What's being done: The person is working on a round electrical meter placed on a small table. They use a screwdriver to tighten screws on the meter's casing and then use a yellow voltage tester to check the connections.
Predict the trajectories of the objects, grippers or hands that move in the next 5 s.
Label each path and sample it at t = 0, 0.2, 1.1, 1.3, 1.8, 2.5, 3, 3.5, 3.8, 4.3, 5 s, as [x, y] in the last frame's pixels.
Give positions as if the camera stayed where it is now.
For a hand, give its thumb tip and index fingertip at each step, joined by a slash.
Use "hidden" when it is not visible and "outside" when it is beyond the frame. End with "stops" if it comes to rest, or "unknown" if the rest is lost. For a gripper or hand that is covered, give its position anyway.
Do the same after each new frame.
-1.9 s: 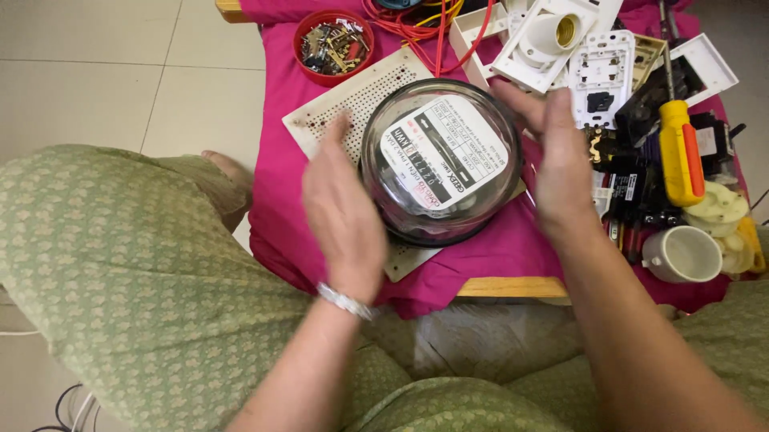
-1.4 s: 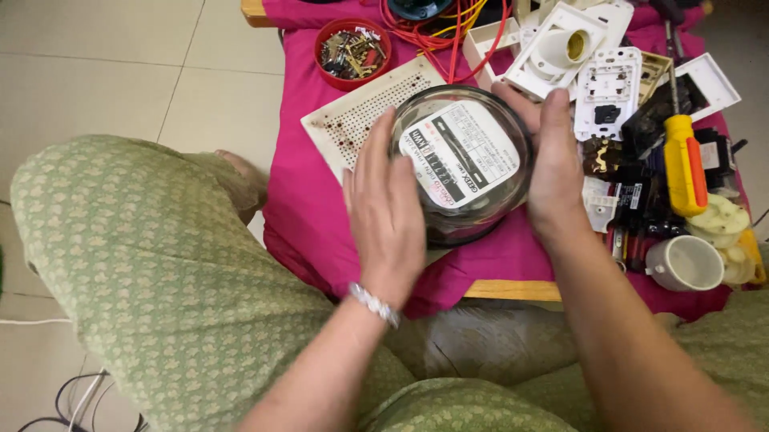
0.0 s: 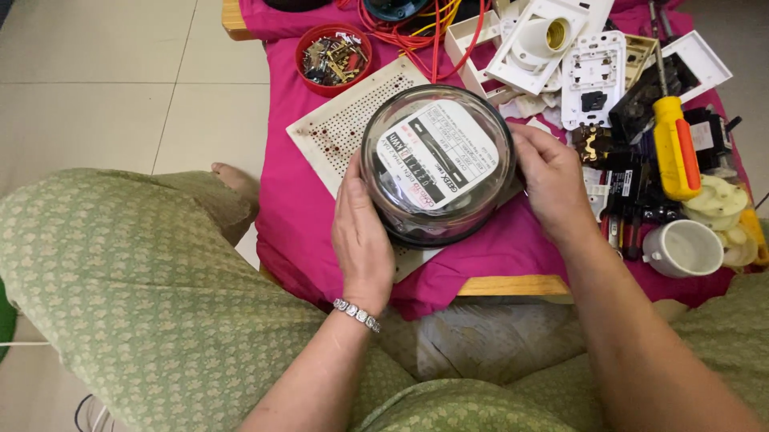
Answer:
left hand: [350, 184]/[359, 152] [354, 184]/[361, 154] [337, 194]/[345, 167] [362, 218]/[358, 188] [372, 224]/[359, 209] [368, 223]/[360, 215] [367, 223]/[361, 216] [369, 222]/[360, 215] [368, 224]/[358, 213] [361, 227]/[357, 218] [353, 235]/[347, 223]
right hand: [513, 142]/[499, 129] [500, 144]/[491, 127] [517, 135]/[511, 117] [516, 137]/[505, 123] [497, 138]/[489, 127] [492, 135]/[488, 126] [542, 160]/[537, 153] [525, 183]/[522, 173] [523, 182]/[523, 177] [520, 175]/[528, 183] [524, 180]/[529, 178]

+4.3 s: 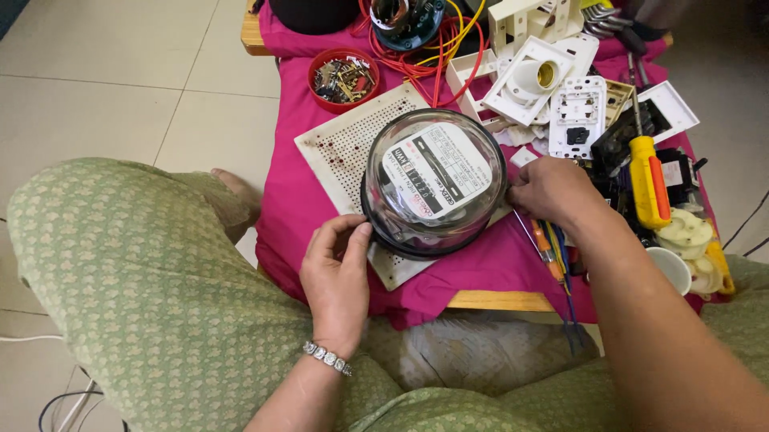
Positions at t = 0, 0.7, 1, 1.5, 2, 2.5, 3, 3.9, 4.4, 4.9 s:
right hand: [515, 194]/[523, 202] [520, 199]/[524, 198] [514, 204]/[516, 205] [511, 196]/[510, 193] [518, 180]/[515, 177] [501, 158]/[488, 151] [500, 160]/[490, 153] [501, 162]/[485, 149] [495, 165]/[484, 153] [501, 159]/[483, 146]

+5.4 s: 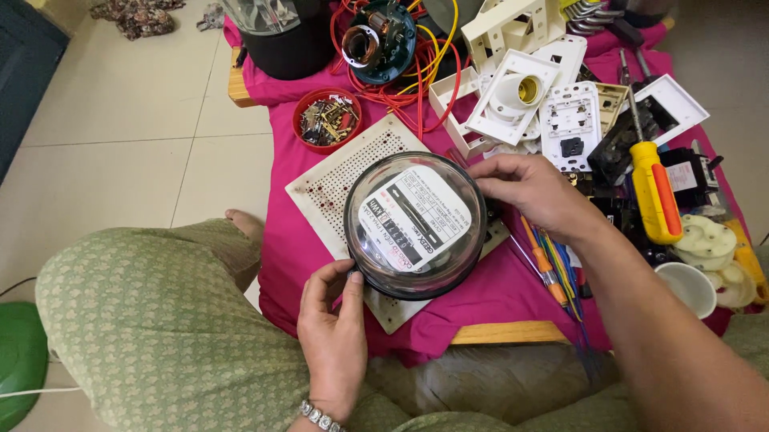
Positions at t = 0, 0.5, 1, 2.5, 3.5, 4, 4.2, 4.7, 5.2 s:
large yellow and red screwdriver: [649, 169] [649, 169] [649, 169] [649, 169] [649, 169] [663, 156] [694, 154] [690, 173] [711, 152]
left hand: [356, 281]/[351, 266] [355, 280]/[351, 267] [355, 281]/[351, 268] [355, 279]/[352, 276] [345, 285]/[335, 266] [362, 236]/[346, 203] [422, 219]/[414, 185] [471, 190]/[469, 156] [492, 196]/[496, 160]
right hand: [479, 186]/[464, 178] [480, 185]/[462, 176] [477, 188]/[461, 175] [477, 186]/[461, 176] [476, 184]/[462, 174] [636, 134]/[645, 135] [688, 133]/[697, 137] [674, 179]/[709, 177] [697, 152]/[726, 151]

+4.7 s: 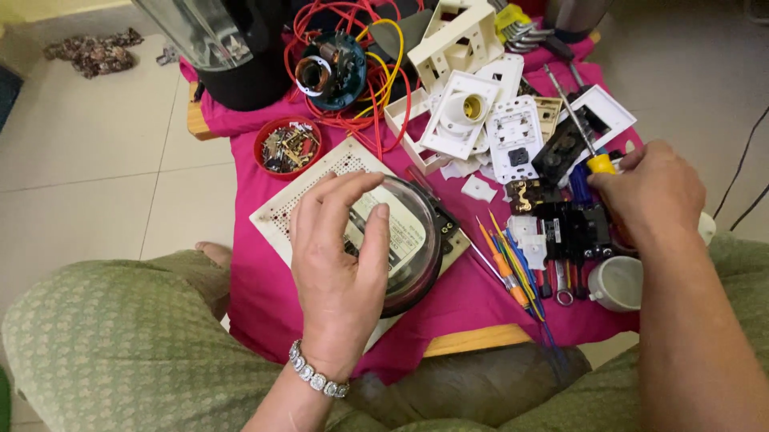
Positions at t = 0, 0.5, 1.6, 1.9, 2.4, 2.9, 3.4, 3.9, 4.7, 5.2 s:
large yellow and red screwdriver: [608, 178] [619, 159] [519, 230] [513, 229] [520, 241] [514, 241] [513, 243] [506, 243] [536, 209] [580, 176]
cream plastic gear wheel: hidden hidden [697, 233] [686, 233] [686, 233] [690, 223] [647, 231] [647, 247] stops
left hand: [385, 212]/[379, 180] [402, 216]/[401, 184] [536, 201]/[531, 190] [532, 202]/[524, 188] [541, 216]/[532, 202] [532, 217]/[525, 202] [533, 220]/[526, 204] [526, 218]/[518, 204] [520, 159]/[515, 178] [545, 121]/[528, 162]
right hand: [597, 183]/[625, 180] [609, 159]/[634, 157] [682, 218]/[709, 210] [686, 223]/[696, 223] [689, 221]/[692, 232] [702, 214]/[694, 219] [656, 220]/[655, 232] [655, 209]/[668, 240] [553, 191]/[554, 121] [513, 184]/[515, 149]

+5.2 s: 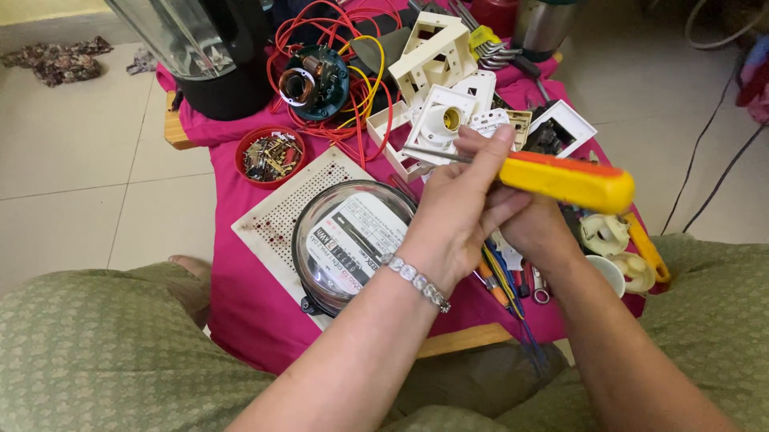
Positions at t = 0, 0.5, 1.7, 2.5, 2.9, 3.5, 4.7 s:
large yellow and red screwdriver: [538, 175] [610, 56] [468, 68] [447, 76] [438, 80] [450, 77] [451, 89]
left hand: [504, 122]/[493, 163] [431, 149]/[431, 145] [387, 186]/[404, 202] [385, 189]/[384, 202] [391, 188]/[388, 205] [395, 192]/[388, 201] [396, 185]/[386, 193]
right hand: [480, 183]/[482, 151] [533, 119]/[536, 105] [432, 132]/[434, 119] [413, 158]/[415, 119] [405, 161]/[411, 135] [412, 171]/[404, 146] [404, 190]/[392, 178]

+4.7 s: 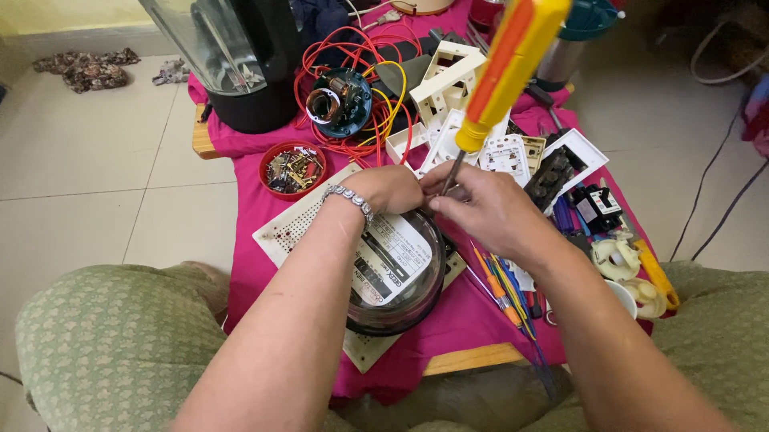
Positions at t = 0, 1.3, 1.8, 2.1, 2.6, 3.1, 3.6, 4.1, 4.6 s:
large yellow and red screwdriver: [485, 108] [467, 113] [490, 107] [483, 104] [471, 107] [469, 108] [466, 112] [359, 165] [319, 170]
left hand: [422, 197]/[409, 205] [424, 200]/[409, 207] [416, 202]/[410, 215] [409, 203]/[406, 213] [422, 206]/[407, 213] [414, 201]/[402, 209] [323, 210]/[333, 205] [310, 294]/[313, 288] [323, 291]/[324, 283]
right hand: [436, 200]/[424, 188] [433, 205]/[426, 193] [442, 203]/[431, 194] [435, 201]/[434, 192] [431, 200]/[425, 191] [426, 197]/[425, 190] [432, 229]/[429, 219] [317, 277]/[320, 259] [304, 271]/[303, 256]

